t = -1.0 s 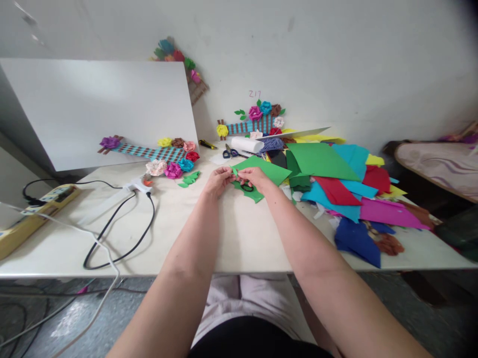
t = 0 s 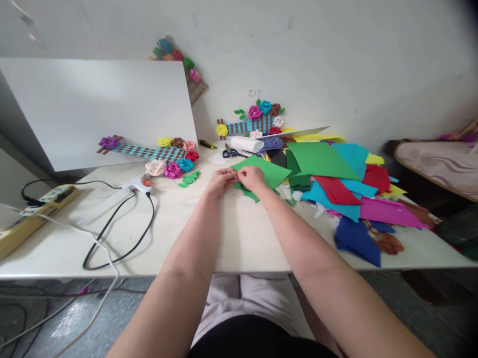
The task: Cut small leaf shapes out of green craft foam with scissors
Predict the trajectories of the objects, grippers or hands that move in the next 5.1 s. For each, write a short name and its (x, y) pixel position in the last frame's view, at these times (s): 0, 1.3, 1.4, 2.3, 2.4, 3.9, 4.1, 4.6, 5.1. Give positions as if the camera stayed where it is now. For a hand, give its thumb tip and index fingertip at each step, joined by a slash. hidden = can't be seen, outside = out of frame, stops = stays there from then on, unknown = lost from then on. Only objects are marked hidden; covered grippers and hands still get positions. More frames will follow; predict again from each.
small green foam leaf: (237, 172) (233, 172) (233, 172) (229, 171) (230, 170) (235, 172) (235, 172) (234, 165) (213, 165)
left hand: (238, 174)/(235, 174) (235, 169)/(230, 174) (235, 169)/(228, 174) (228, 164)/(227, 168) (229, 164)/(227, 168) (235, 168)/(231, 171) (236, 169)/(233, 172) (235, 168)/(232, 171) (216, 163)/(211, 168)
right hand: (240, 174)/(239, 176) (234, 173)/(238, 178) (233, 174)/(237, 179) (228, 173)/(233, 178) (229, 173)/(233, 178) (235, 171)/(237, 173) stops

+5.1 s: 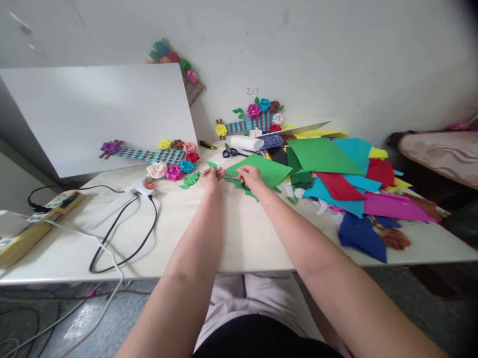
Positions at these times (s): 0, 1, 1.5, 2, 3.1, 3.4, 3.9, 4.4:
small green foam leaf: (213, 165) (196, 176) stops
black-handled scissors: (240, 182) (240, 182) (241, 181) (241, 180) (244, 173) (244, 173) (249, 157) (252, 149)
green craft foam sheet: (267, 169) (267, 169) (267, 169) (267, 169) (254, 167) (253, 167) (225, 159) (225, 160)
left hand: (216, 164)/(212, 169) (217, 170)/(212, 170) (217, 173)/(213, 170) unknown
right hand: (238, 170)/(237, 173) (249, 173)/(247, 174) (251, 184)/(246, 179) (251, 183)/(246, 177) (248, 178)/(243, 172) (251, 176)/(246, 171) (249, 164)/(253, 158) (252, 158)/(256, 150)

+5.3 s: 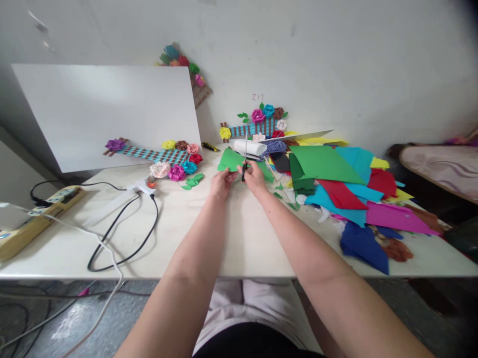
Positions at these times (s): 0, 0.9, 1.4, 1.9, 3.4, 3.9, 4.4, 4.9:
black-handled scissors: (245, 165) (248, 179) (251, 182) (244, 180) stops
right hand: (239, 166)/(241, 164) (241, 182)/(248, 186) (247, 178)/(248, 189) (242, 173)/(239, 184) (238, 173)/(235, 182) (237, 176)/(236, 183) stops

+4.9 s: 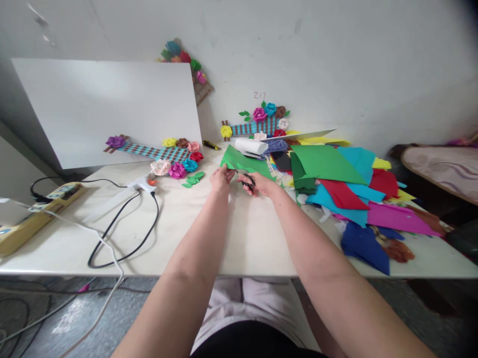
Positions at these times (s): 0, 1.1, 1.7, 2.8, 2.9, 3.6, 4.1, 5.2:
right hand: (237, 175)/(238, 183) (231, 178)/(240, 184) (233, 178)/(240, 184) (232, 179)/(237, 163) (232, 180)/(235, 164) (241, 175)/(241, 175) (246, 172)/(245, 183) (246, 174)/(246, 183)

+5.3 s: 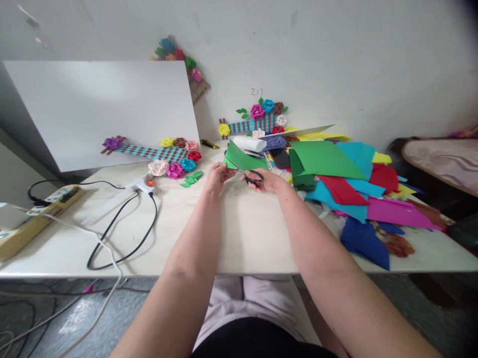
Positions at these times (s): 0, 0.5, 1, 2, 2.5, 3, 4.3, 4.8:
green craft foam sheet: (243, 158) (242, 159) (243, 161) (242, 155) (242, 155) (245, 152) (253, 161) (253, 160)
left hand: (228, 163)/(224, 166) (228, 161)/(225, 167) (228, 160)/(224, 166) (244, 170)/(234, 163) (246, 170)/(235, 159) (244, 174)/(238, 164) (243, 177)/(241, 174) (232, 168)/(231, 170)
right hand: (244, 173)/(244, 181) (243, 175)/(243, 182) (242, 175)/(243, 182) (246, 159)/(241, 173) (248, 159)/(241, 172) (246, 164)/(244, 176) (245, 170)/(245, 179) (243, 170)/(243, 179)

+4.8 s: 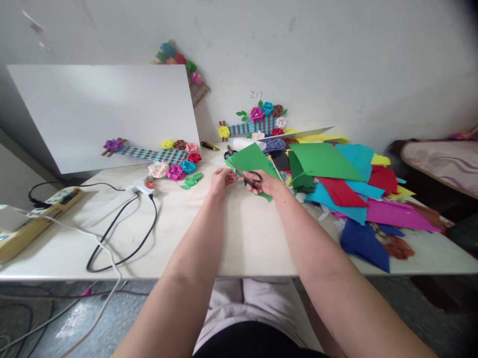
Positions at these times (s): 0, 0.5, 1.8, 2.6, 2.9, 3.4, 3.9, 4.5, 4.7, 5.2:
right hand: (243, 172)/(243, 180) (241, 174)/(242, 181) (237, 174)/(240, 181) (235, 180)/(241, 182) (235, 178)/(239, 183) (239, 174)/(239, 182) (239, 175)/(240, 183) (239, 178)/(241, 184) (236, 179)/(242, 183) (231, 178)/(235, 181)

